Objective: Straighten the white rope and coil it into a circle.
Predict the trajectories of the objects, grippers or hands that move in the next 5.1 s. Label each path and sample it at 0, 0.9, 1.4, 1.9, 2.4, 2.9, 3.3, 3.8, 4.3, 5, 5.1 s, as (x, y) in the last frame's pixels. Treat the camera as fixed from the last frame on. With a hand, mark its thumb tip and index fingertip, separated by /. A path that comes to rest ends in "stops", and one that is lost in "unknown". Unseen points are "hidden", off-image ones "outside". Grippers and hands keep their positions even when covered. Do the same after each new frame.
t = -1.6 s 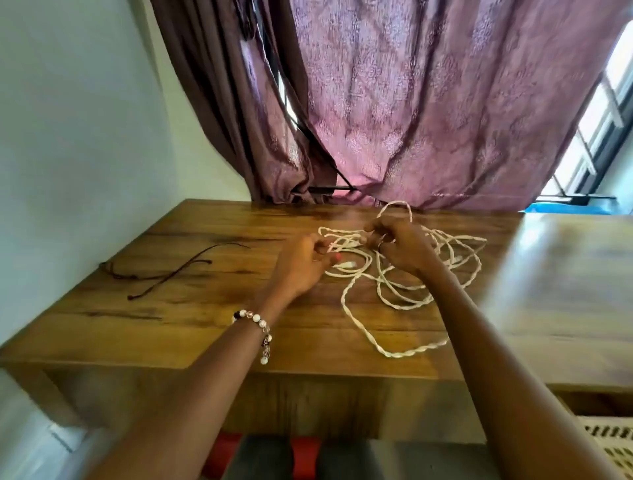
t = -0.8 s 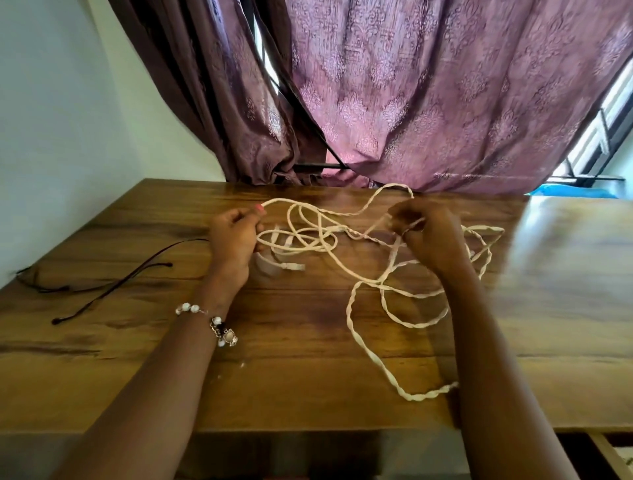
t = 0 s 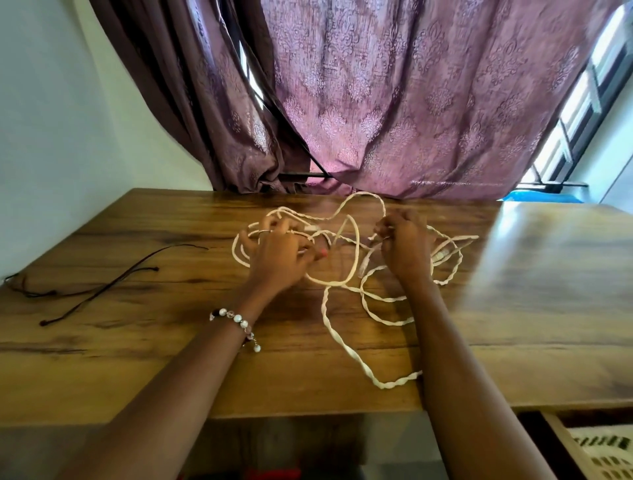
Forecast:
smooth white cable: (312, 242) (292, 259) (292, 257) (289, 256) (265, 237) (301, 221) (302, 229) (295, 255) (302, 250) (296, 258) (296, 258)
twisted white cable: (386, 282) (410, 278) (416, 293) (427, 274) (408, 260) (408, 260) (408, 260) (408, 260) (432, 238) (444, 245) (434, 242)
left hand: (326, 247)/(312, 245) (299, 138)/(308, 152) (277, 165)/(282, 168) (280, 176)/(282, 189) (252, 226)/(250, 232) (280, 273)/(279, 255) (266, 244)/(265, 244) (262, 180)/(275, 180) (286, 220)/(290, 208) (261, 195)/(261, 202) (263, 182)/(266, 189)
right hand: (386, 232)/(379, 229) (407, 180)/(407, 176) (389, 279)/(369, 252) (328, 227)/(335, 227) (308, 235)/(296, 242) (345, 88)/(338, 92) (375, 170)/(374, 173) (299, 208)/(307, 179) (352, 153)/(340, 152) (291, 184)/(295, 163) (266, 218)/(266, 181)

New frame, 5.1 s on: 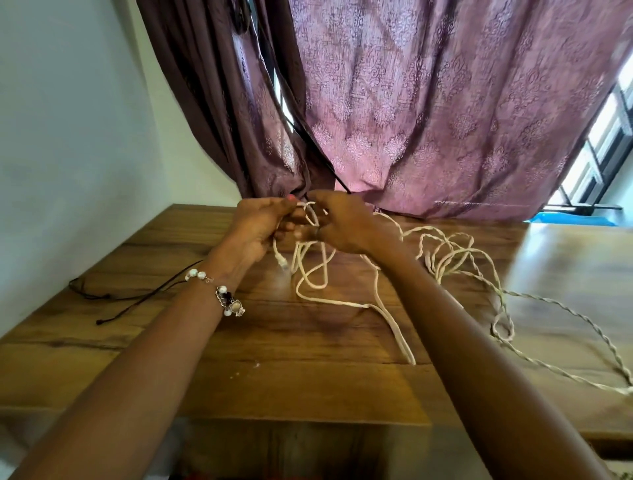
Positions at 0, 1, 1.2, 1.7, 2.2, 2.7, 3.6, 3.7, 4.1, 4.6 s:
smooth white cable: (324, 272) (317, 240) (315, 248) (311, 268) (321, 266) (326, 231) (311, 243) (311, 238) (306, 209) (300, 219)
left hand: (296, 201)/(299, 207) (273, 163)/(293, 174) (248, 172)/(274, 170) (257, 184)/(262, 176) (305, 224)/(310, 185) (301, 211)/(298, 214) (281, 205)/(285, 212) (274, 195)/(279, 205) (223, 175)/(235, 184) (230, 180)/(241, 191)
right hand: (299, 235)/(299, 200) (307, 217)/(318, 194) (316, 244)/(311, 220) (303, 279)/(302, 261) (306, 257)/(293, 244) (349, 212)/(345, 208) (339, 214)/(327, 199) (326, 224)/(323, 209) (346, 254)/(338, 241) (343, 235)/(319, 230)

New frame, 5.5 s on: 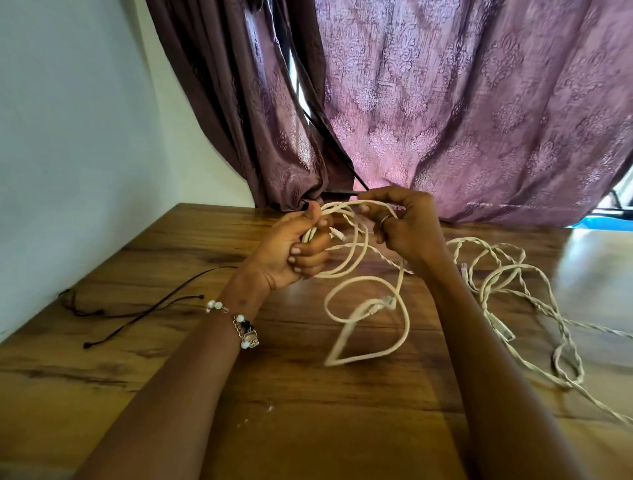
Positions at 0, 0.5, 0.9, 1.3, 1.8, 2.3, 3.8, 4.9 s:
smooth white cable: (351, 262) (351, 276) (355, 274) (355, 269) (319, 224) (308, 209) (332, 233) (330, 243)
left hand: (322, 201)/(328, 226) (330, 216)/(338, 242) (336, 227)/(315, 258) (335, 230)/(323, 259) (239, 184)/(245, 203) (239, 184)/(252, 203) (303, 209)/(311, 234) (307, 199)/(312, 215)
right hand: (363, 205)/(359, 198) (351, 235)/(341, 237) (366, 238)/(364, 229) (377, 222)/(376, 220) (356, 267)/(335, 244) (381, 263)/(367, 254) (404, 209)/(403, 200) (346, 226)/(346, 227)

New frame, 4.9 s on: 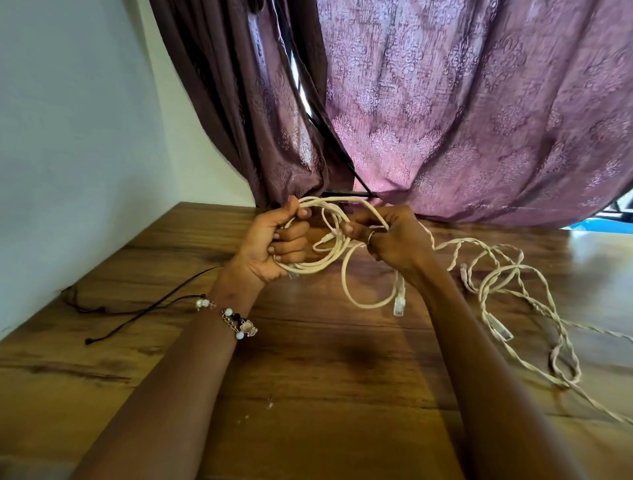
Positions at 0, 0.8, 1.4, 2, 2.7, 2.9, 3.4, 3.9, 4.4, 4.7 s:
smooth white cable: (331, 242) (345, 259) (290, 211) (287, 218) (320, 250) (326, 252) (332, 242) (337, 253) (336, 271) (326, 246)
left hand: (308, 199)/(314, 215) (324, 219)/(327, 240) (244, 184)/(256, 199) (234, 187)/(246, 197) (331, 224)/(342, 244) (325, 205)/(346, 247) (313, 211)/(315, 224) (332, 227)/(338, 240) (328, 241)/(337, 251) (306, 223)/(308, 231)
right hand: (347, 226)/(347, 227) (357, 224)/(360, 216) (345, 252)/(329, 229) (335, 263)/(322, 246) (336, 219)/(338, 225) (340, 211)/(345, 222) (353, 223)/(349, 217) (340, 237)/(339, 223) (341, 241)/(341, 247) (345, 228)/(356, 204)

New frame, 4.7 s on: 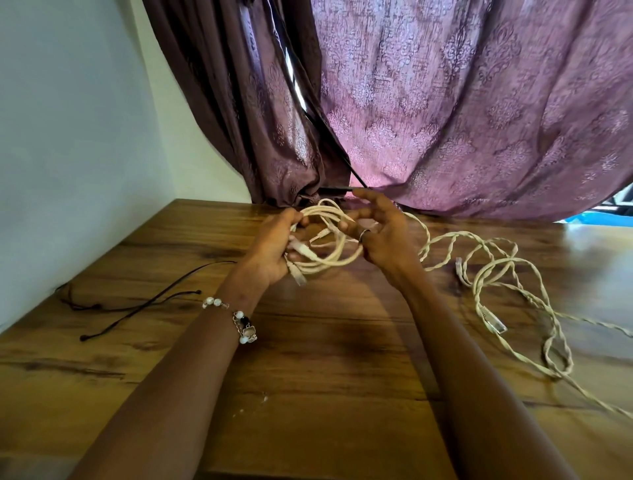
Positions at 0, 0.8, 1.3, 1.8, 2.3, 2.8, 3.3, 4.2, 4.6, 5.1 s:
smooth white cable: (321, 240) (301, 237) (325, 244) (317, 254) (316, 254) (323, 248) (351, 240) (328, 253) stops
left hand: (301, 218)/(303, 226) (282, 211)/(293, 215) (291, 191)/(318, 229) (286, 197)/(302, 228) (283, 202)/(296, 230) (292, 200)/(309, 225) (330, 223)/(344, 232) (311, 204)/(324, 220) (316, 210)/(318, 227) (311, 211)/(300, 229)
right hand: (340, 222)/(350, 198) (308, 256)/(315, 250) (325, 247)/(327, 218) (330, 243)/(333, 229) (331, 238)/(329, 233) (350, 222)/(338, 230) (377, 224)/(366, 232) (335, 235)/(327, 217) (342, 233)/(340, 218) (362, 203)/(350, 214)

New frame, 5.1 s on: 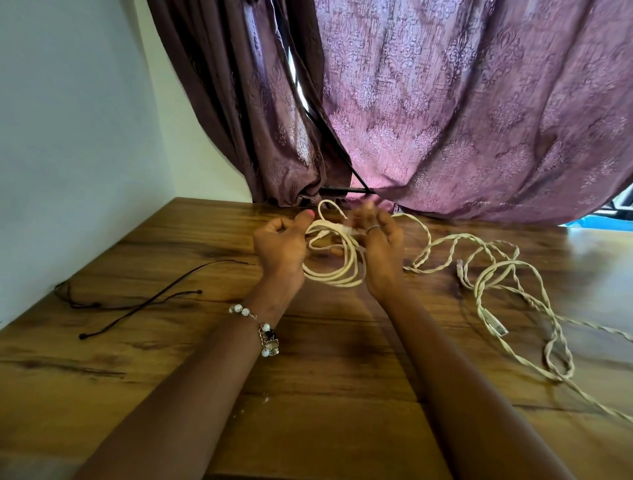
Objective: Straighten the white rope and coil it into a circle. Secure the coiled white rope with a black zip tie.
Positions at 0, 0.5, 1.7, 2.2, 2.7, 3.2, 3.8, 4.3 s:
smooth white cable: (332, 253) (328, 259) (338, 259) (338, 262) (335, 265) (338, 267) (318, 271) (304, 279)
left hand: (313, 212)/(302, 230) (305, 215)/(306, 234) (319, 211)/(313, 233) (322, 216)/(314, 232) (316, 216)/(312, 237) (326, 217)/(317, 239) (263, 217)/(271, 231) (153, 268)/(159, 256)
right hand: (364, 205)/(352, 215) (333, 224)/(330, 220) (335, 232)/(332, 213) (335, 227)/(325, 230) (333, 219)/(335, 238) (339, 218)/(350, 247) (326, 226)/(333, 251) (313, 230)/(322, 256)

